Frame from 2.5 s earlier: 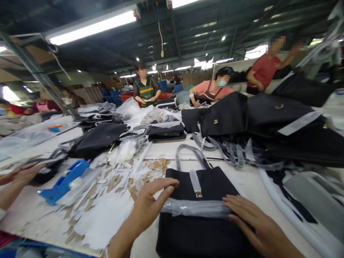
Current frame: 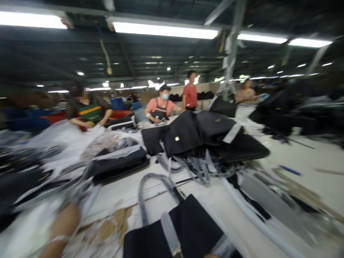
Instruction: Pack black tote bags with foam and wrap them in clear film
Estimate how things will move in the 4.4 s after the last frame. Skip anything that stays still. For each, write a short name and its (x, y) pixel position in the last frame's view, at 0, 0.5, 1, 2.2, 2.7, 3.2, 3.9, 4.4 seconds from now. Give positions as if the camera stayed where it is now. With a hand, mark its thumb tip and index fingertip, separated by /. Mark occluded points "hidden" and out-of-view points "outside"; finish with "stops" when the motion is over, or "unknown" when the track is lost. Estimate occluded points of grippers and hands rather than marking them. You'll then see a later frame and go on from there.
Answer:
coiled plastic-wrapped shoulder strap: hidden hidden (203, 237) outside (192, 254) (195, 240) (187, 223) (128, 221)

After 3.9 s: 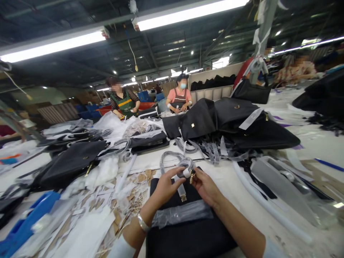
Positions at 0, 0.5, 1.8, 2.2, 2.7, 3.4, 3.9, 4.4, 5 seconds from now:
black tote bag with wrapped handles: (185, 219) (185, 219) (185, 194) (180, 192) (181, 191) (176, 179) (179, 185) stops
coiled plastic-wrapped shoulder strap: (185, 169) (152, 166) (153, 150) stops
left hand: (184, 178)/(185, 168) (151, 160)/(157, 162) (168, 145)/(169, 151) (165, 152)/(163, 150) (168, 150)/(169, 149) (162, 140)/(163, 140) (164, 142)/(165, 146) (164, 146)/(164, 144) (161, 143)/(165, 149)
right hand: (193, 168)/(190, 169) (179, 166)/(176, 169) (179, 149)/(178, 150) (178, 153)/(175, 153) (179, 150)/(177, 147) (176, 144)/(174, 142) (175, 146)/(174, 146) (178, 146)/(176, 145) (178, 153)/(177, 153)

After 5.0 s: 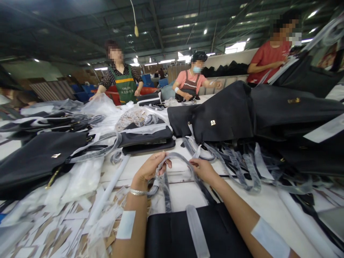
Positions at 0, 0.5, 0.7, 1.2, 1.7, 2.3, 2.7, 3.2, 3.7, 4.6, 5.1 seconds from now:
black tote bag with wrapped handles: (195, 237) (198, 245) (198, 245) (199, 249) (198, 248) (201, 248) (201, 247) (198, 244) (197, 238) (206, 250) outside
left hand: (167, 152)/(172, 159) (170, 152)/(170, 149) (168, 150)/(170, 149) (170, 162)/(170, 156) (170, 155)/(170, 158) (170, 149)/(173, 159) (170, 151)/(170, 159) (171, 161)/(172, 155) (174, 151)/(178, 159) (188, 142)/(186, 131) (192, 133)/(181, 144)
right hand: (190, 164)/(188, 163) (191, 159)/(187, 160) (186, 165)/(184, 158) (188, 168)/(186, 161) (189, 160)/(189, 159) (197, 151)/(193, 152) (193, 155)/(190, 158) (189, 165)/(187, 161) (192, 154)/(191, 149) (205, 145)/(196, 141) (204, 147)/(200, 141)

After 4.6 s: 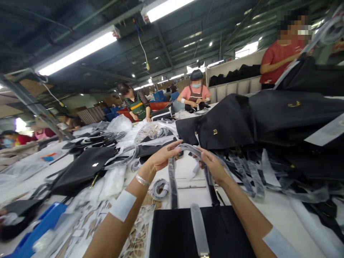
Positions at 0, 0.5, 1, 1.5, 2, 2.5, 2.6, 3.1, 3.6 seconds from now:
black tote bag with wrapped handles: (199, 238) (196, 240) outside outside outside outside outside outside hidden
coiled plastic-wrapped shoulder strap: (160, 189) (160, 189) (160, 189) (160, 182) (161, 173) (185, 184) (187, 181) (189, 182) (181, 178)
left hand: (182, 151)/(184, 142) (185, 144)/(179, 153) (186, 149)/(187, 137) (171, 186)/(166, 187) (167, 177)/(163, 183) (189, 185)/(189, 185) (190, 179)/(190, 179) (194, 179)/(189, 179) (182, 173)/(176, 175)
right hand: (200, 153)/(195, 149) (196, 155)/(196, 149) (186, 147)/(183, 150) (193, 172)/(190, 169) (193, 179)/(188, 173) (190, 182)/(189, 183) (193, 181)/(191, 186) (191, 187)/(185, 187) unknown

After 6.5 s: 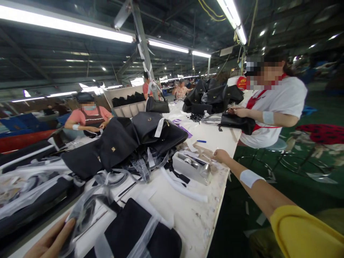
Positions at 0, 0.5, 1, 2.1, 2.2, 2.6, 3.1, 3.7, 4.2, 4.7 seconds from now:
coiled plastic-wrapped shoulder strap: hidden hidden (82, 214) (77, 224) (80, 220) (83, 223) (81, 238) (87, 230) (81, 242) (82, 238)
narrow paper strip: (207, 153) (207, 153) (208, 146) (94, 238) (92, 242) (77, 234) (74, 246) (78, 239) (71, 240) (79, 244)

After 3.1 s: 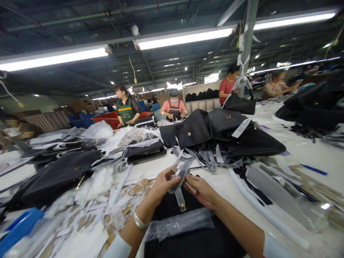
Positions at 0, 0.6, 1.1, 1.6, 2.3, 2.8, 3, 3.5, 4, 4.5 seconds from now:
left hand: (182, 178)/(180, 166) (182, 178)/(180, 172) (181, 179)/(174, 165) (182, 181)/(179, 174) (180, 182)/(181, 177) (180, 184)/(182, 179) (180, 183)/(182, 179) (177, 184)/(180, 179) (179, 188)/(182, 179) (183, 185)/(181, 178)
right hand: (185, 176)/(180, 178) (184, 182)/(181, 179) (182, 177)/(178, 179) (183, 182)/(178, 179) (181, 183)/(178, 181) (180, 185)/(178, 183) (179, 187)/(179, 184) (181, 181)/(180, 181) (182, 183)/(179, 180) (184, 187)/(182, 181)

